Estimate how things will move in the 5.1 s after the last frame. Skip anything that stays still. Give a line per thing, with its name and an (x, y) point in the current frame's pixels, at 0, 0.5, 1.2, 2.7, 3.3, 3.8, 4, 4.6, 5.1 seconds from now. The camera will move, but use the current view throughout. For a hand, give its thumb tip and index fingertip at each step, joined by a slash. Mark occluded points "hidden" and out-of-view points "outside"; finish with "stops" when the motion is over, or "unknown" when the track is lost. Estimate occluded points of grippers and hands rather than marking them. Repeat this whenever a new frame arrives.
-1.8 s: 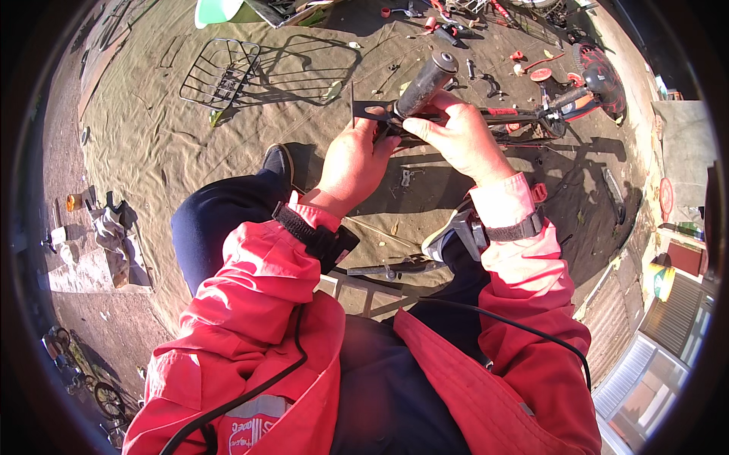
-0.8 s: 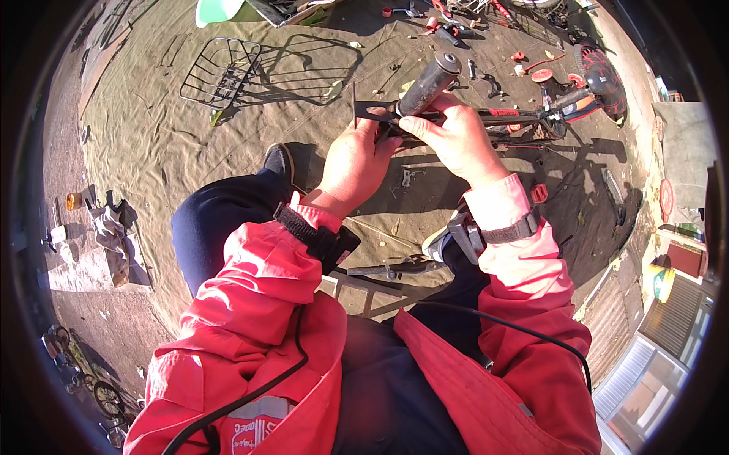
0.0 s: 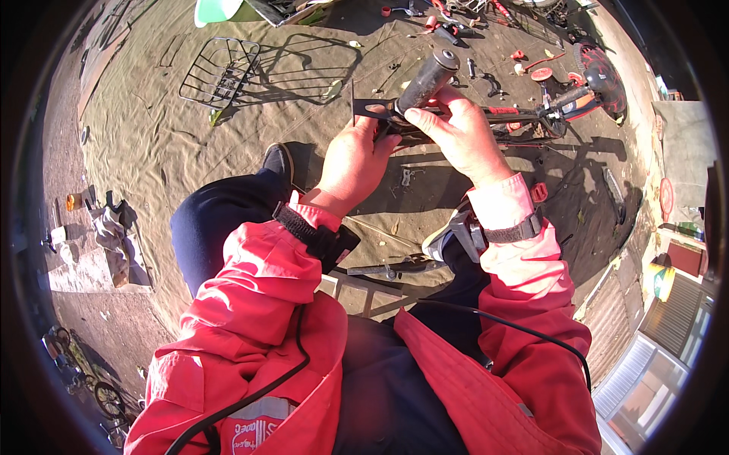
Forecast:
right hand: (408, 110)/(408, 100) (412, 104)/(411, 98) (407, 109)/(405, 99) (396, 113)/(395, 98) (400, 114)/(394, 97) (402, 116)/(395, 95) (402, 116)/(395, 96) (396, 114)/(393, 94) (384, 117)/(384, 96)

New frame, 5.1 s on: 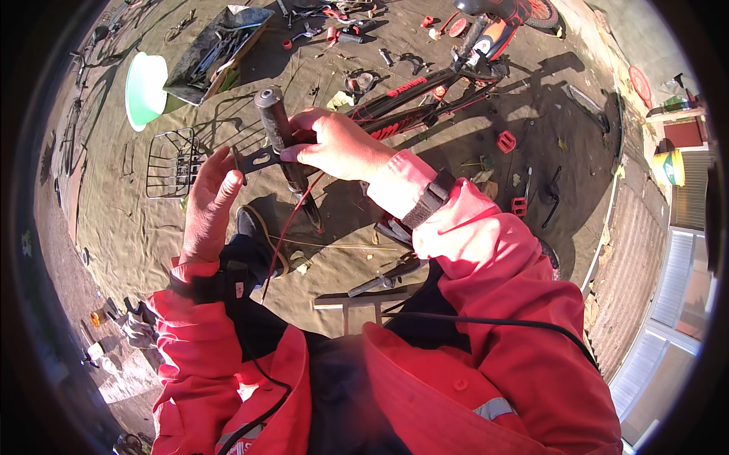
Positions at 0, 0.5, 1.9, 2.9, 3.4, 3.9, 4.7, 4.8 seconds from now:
black handlebar stem: hidden hidden (348, 117) (348, 117) (348, 117) (353, 120) (328, 124) (317, 113)
black and red bicycle frame with fork: (399, 97) (397, 97) (373, 90) (380, 86) (389, 90) (382, 85) (377, 82) (373, 78)
left hand: (234, 169)/(225, 149) (299, 201)/(280, 167) (294, 181)/(302, 156) (285, 167)/(299, 148) (323, 153)/(327, 141) (334, 149)/(337, 146) (319, 136)/(318, 126) (306, 125)/(305, 116)
right hand: (284, 158)/(280, 138) (286, 158)/(285, 143) (305, 205)/(299, 161) (309, 196)/(289, 160) (315, 200)/(285, 164) (306, 188)/(282, 158) (314, 189)/(282, 154) (313, 187)/(285, 153)

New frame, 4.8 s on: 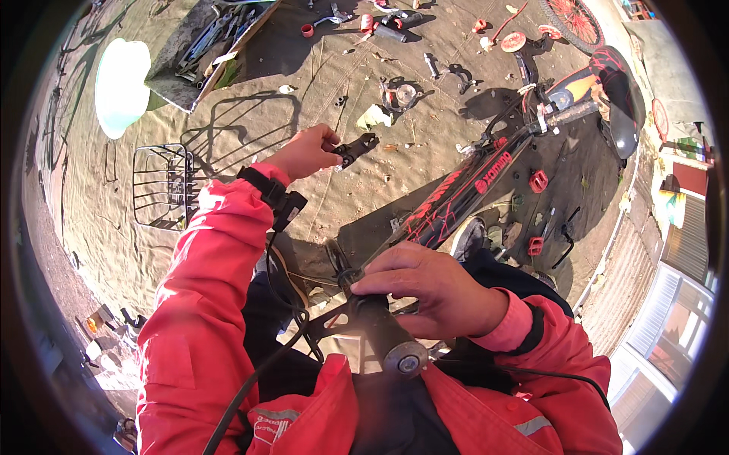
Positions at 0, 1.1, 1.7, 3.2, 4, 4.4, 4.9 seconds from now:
black handlebar stem: (354, 149) (304, 247) (316, 270) (268, 251) (300, 422) (349, 397) (367, 387)
black and red bicycle frame with fork: (476, 182) (479, 202) (481, 196) (479, 197) (486, 202) (492, 208) (505, 229)
left hand: (338, 160)/(335, 145) (271, 267)/(284, 226) (293, 300)/(314, 298) (282, 314)/(278, 278) (294, 414)/(231, 397) (309, 422)/(226, 372) (317, 410)/(256, 363)
right hand: (387, 321)/(355, 288) (395, 317)/(382, 288) (390, 318)/(379, 281) (391, 323)/(377, 294) (372, 294)/(366, 265) (378, 295)/(377, 265) (392, 326)/(391, 294)

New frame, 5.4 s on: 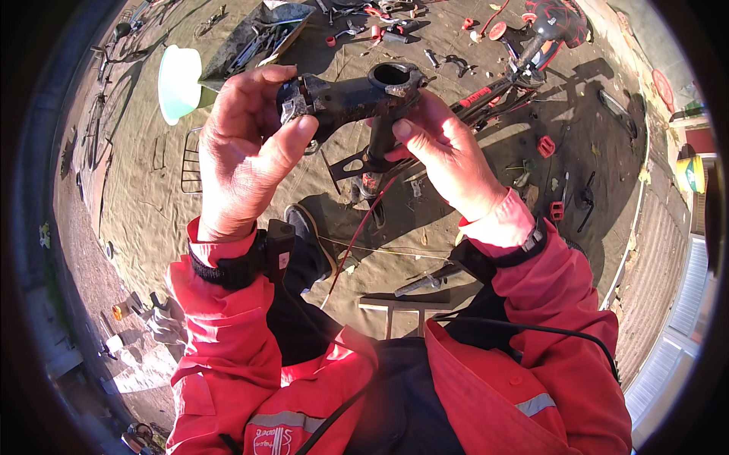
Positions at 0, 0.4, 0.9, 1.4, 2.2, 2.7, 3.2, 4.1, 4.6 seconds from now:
black handlebar stem: (351, 98) (352, 101) (312, 70) (322, 87) (322, 88) (342, 98) (351, 107) (353, 110) (348, 104)
black and red bicycle frame with fork: (474, 101) (474, 102) (473, 102) (479, 106) (478, 116) stops
left hand: (313, 127)/(287, 66) (313, 123)/(289, 66) (301, 112)/(274, 78) (313, 117)/(297, 96) (314, 121)/(295, 99) (333, 129)/(313, 102) (340, 137)/(319, 107) (343, 140)/(322, 111) (342, 131)/(320, 103)
right hand: (397, 121)/(385, 96) (396, 121)/(388, 89) (383, 134)/(377, 101) (371, 136)/(365, 103) (671, 236)/(674, 219) (535, 185)/(538, 144) (394, 191)/(408, 128) (383, 188)/(386, 165) unknown

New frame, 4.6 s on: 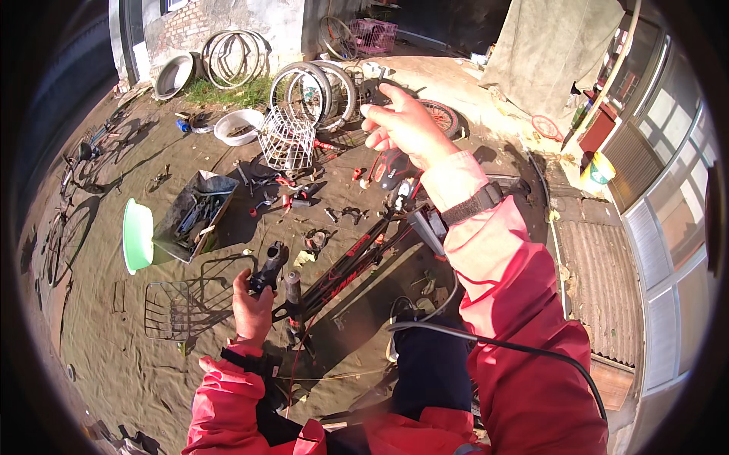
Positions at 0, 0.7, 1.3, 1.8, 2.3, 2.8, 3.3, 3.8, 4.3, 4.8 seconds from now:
right hand: (365, 110)/(378, 90) (346, 341)/(344, 331) (342, 342)/(341, 332) stops

